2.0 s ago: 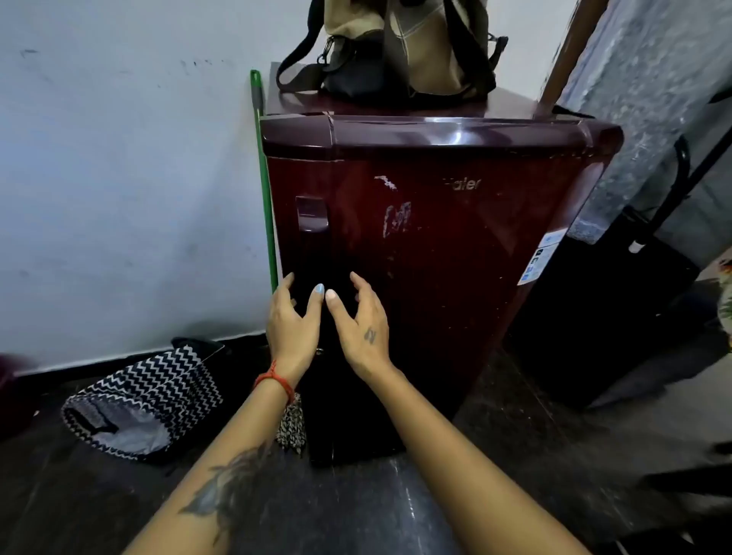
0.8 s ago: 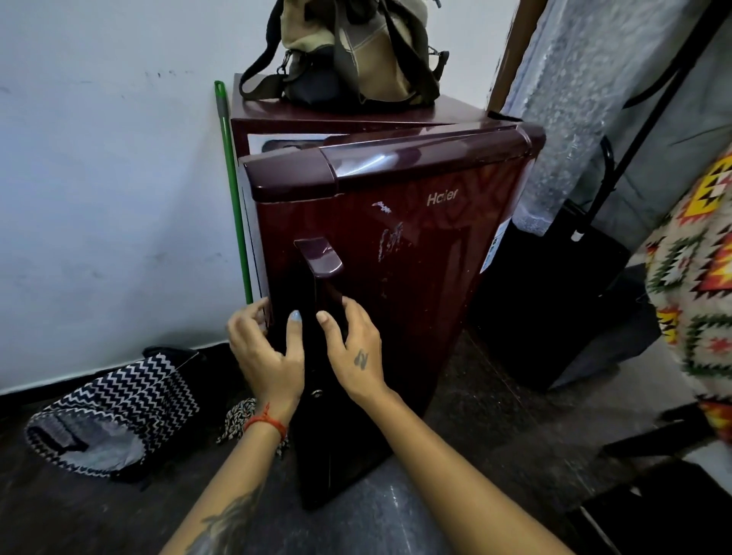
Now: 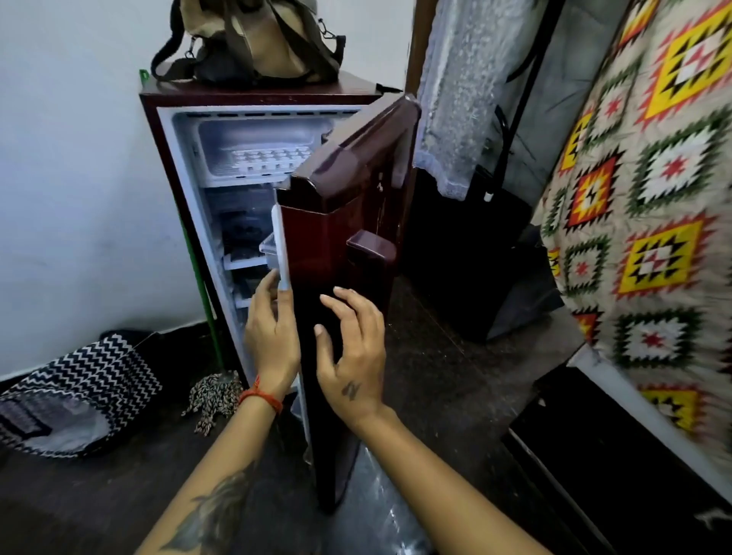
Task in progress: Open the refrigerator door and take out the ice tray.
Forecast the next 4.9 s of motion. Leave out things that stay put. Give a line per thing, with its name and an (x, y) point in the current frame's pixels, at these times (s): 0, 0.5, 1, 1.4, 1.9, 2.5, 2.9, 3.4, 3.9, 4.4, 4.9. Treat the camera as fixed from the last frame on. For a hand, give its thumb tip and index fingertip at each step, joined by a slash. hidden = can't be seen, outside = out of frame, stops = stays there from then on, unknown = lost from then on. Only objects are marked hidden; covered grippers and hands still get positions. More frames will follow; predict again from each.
maroon refrigerator door: (341, 280) (417, 283) (449, 287) (463, 275) (458, 264) (473, 257) stops
left hand: (281, 281)/(277, 266) (376, 261)/(379, 256) (485, 262)/(469, 238) (531, 247)/(507, 222) (568, 236)/(548, 211) (512, 254)/(495, 235) (418, 248)/(395, 238) (316, 215)/(295, 207) (272, 181)/(247, 177) (242, 158)/(232, 168) (238, 166)/(241, 167)
right hand: (324, 322)/(328, 294) (424, 316)/(454, 281) (519, 306)/(562, 272) (564, 282)/(615, 254) (595, 259)/(638, 238) (545, 273)/(554, 267) (439, 254)/(451, 244) (336, 218)/(357, 208) (301, 176)/(323, 170) (309, 154)/(326, 154) (311, 156)/(315, 159)

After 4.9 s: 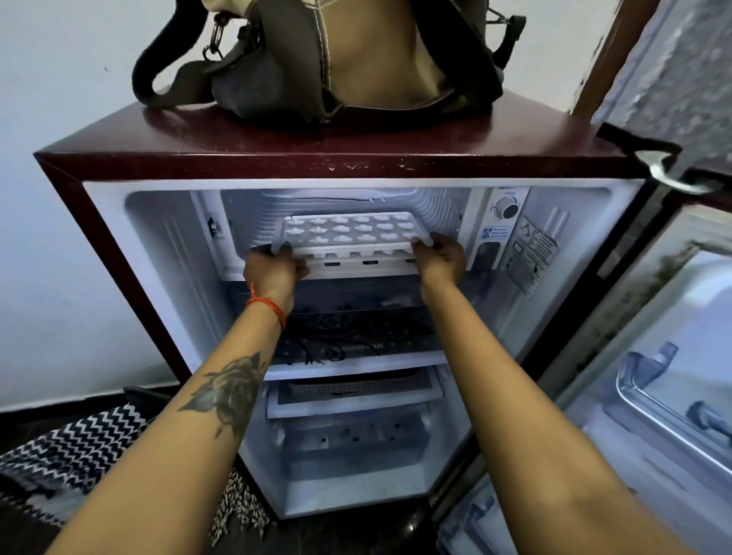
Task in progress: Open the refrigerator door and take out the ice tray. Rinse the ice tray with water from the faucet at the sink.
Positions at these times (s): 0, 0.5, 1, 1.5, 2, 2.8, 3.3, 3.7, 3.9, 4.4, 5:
white ice tray: (352, 232) (370, 281) (434, 404) outside hidden hidden hidden hidden hidden hidden hidden
left hand: (285, 248)/(291, 249) (281, 311)/(281, 302) (314, 452)/(318, 453) outside unknown
right hand: (414, 236)/(419, 239) (445, 317)/(460, 304) (561, 534)/(582, 501) outside unknown

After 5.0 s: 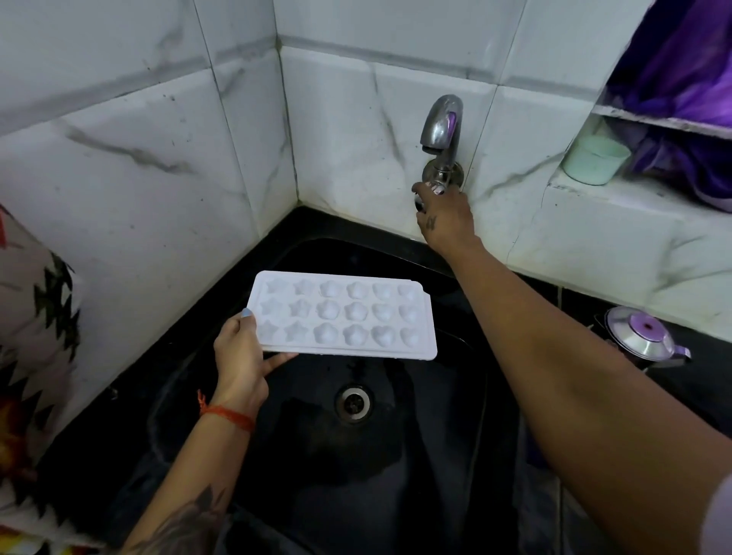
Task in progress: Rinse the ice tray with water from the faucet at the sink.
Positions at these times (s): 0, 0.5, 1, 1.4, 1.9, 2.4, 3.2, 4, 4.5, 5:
white ice tray: (342, 315) (344, 333) (372, 322) (390, 307) (414, 293) (448, 284) (404, 281) (402, 292) (409, 321) (428, 323)
left hand: (251, 309)/(261, 307) (254, 324)/(264, 321) (268, 297)/(305, 305) (308, 313)/(321, 299) (333, 301)/(340, 276) (381, 325)/(390, 314) (338, 261)/(349, 243) (322, 333)/(332, 315) (318, 287)/(343, 311) (346, 304)/(362, 302)
right hand: (424, 211)/(415, 190) (420, 318)/(426, 334) (453, 318)/(461, 309) (483, 325)/(476, 307) (491, 311)/(500, 296) (521, 266)/(533, 247) (465, 325)/(474, 315) (488, 287)/(474, 266) (487, 289)/(494, 303) (509, 304)/(512, 320)

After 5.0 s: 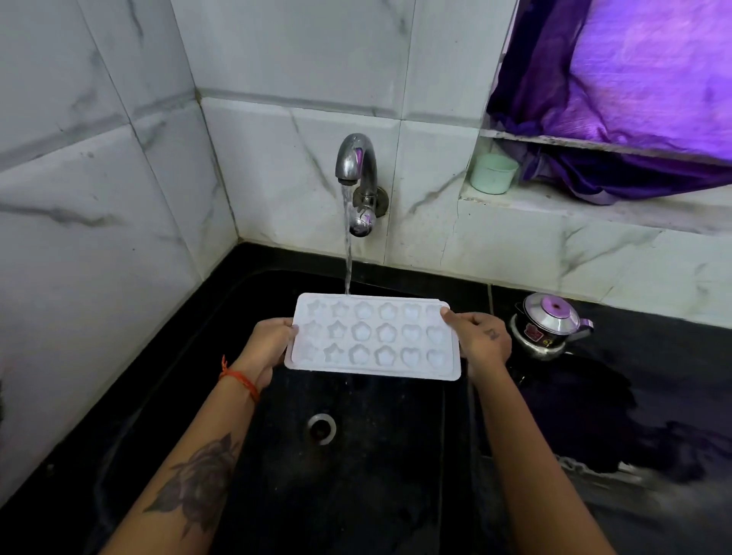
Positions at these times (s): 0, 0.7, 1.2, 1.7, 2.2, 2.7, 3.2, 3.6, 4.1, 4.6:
white ice tray: (374, 335) (399, 318) (384, 316) (331, 318) (290, 307) (300, 300) (346, 306) (356, 308) (348, 311) (343, 314)
left hand: (294, 330)/(309, 325) (331, 308)/(339, 288) (315, 305)/(319, 291) (258, 308)/(260, 299) (215, 302)/(217, 294) (228, 306)/(230, 299) (273, 303)/(279, 300) (288, 300)/(295, 298) (284, 303)/(293, 300) (276, 306)/(283, 304)
right hand: (441, 306)/(447, 320) (466, 324)/(469, 312) (455, 324)/(457, 308) (402, 321)/(403, 305) (362, 309)/(367, 290) (365, 288)/(371, 268) (407, 291)/(414, 283) (399, 270)/(419, 266) (338, 211)/(362, 228) (343, 215)/(344, 229)

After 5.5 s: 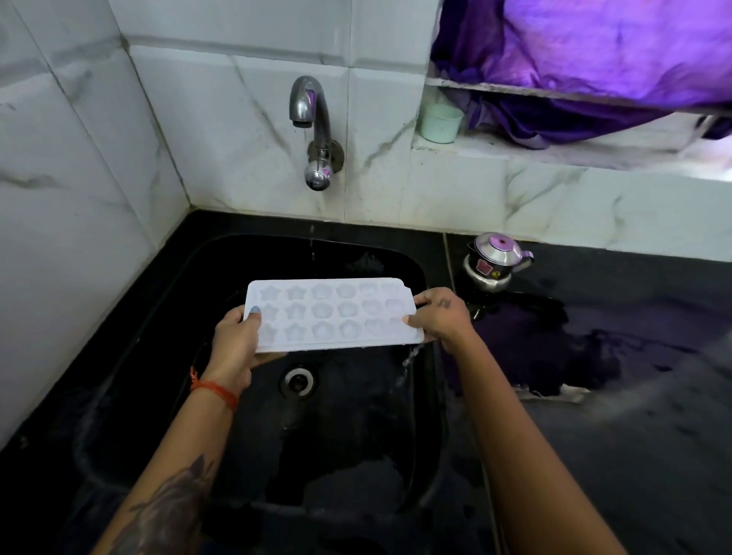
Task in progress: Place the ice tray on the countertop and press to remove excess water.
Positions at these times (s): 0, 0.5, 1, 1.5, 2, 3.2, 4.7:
white ice tray: (334, 314) (432, 372) (537, 412) (563, 419) stops
left hand: (260, 305)/(265, 302) (358, 371)/(363, 382) (462, 403)/(460, 414) (485, 403)/(487, 411) (475, 410)/(454, 381) (480, 413)/(450, 381) (480, 414)/(451, 383)
right hand: (406, 322)/(405, 318) (502, 372)/(500, 355) (609, 419)/(603, 402) (628, 432)/(626, 416) (626, 401)/(620, 394) (618, 411)/(599, 390) (590, 401)/(577, 394)

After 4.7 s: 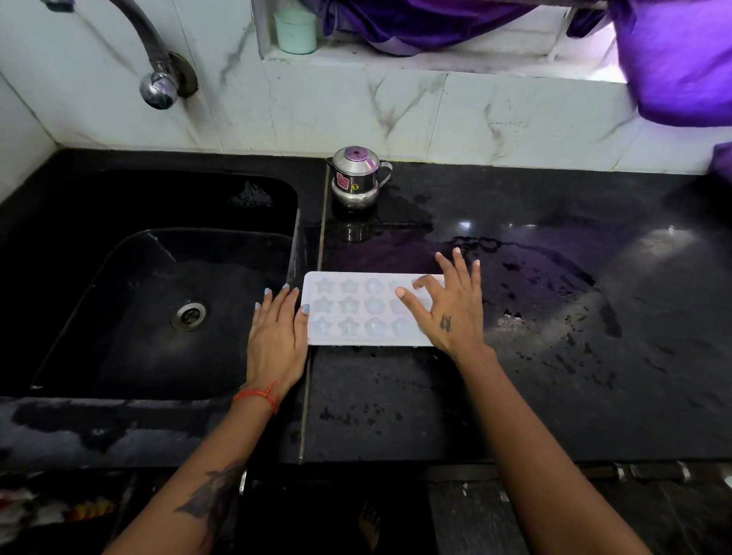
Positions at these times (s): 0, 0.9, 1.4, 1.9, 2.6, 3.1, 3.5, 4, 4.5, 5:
right hand: (403, 286)/(415, 290) (404, 290)/(415, 286) (404, 292)/(414, 287) (404, 291)/(418, 290) (405, 279)/(419, 282) (375, 294)/(392, 293) stops

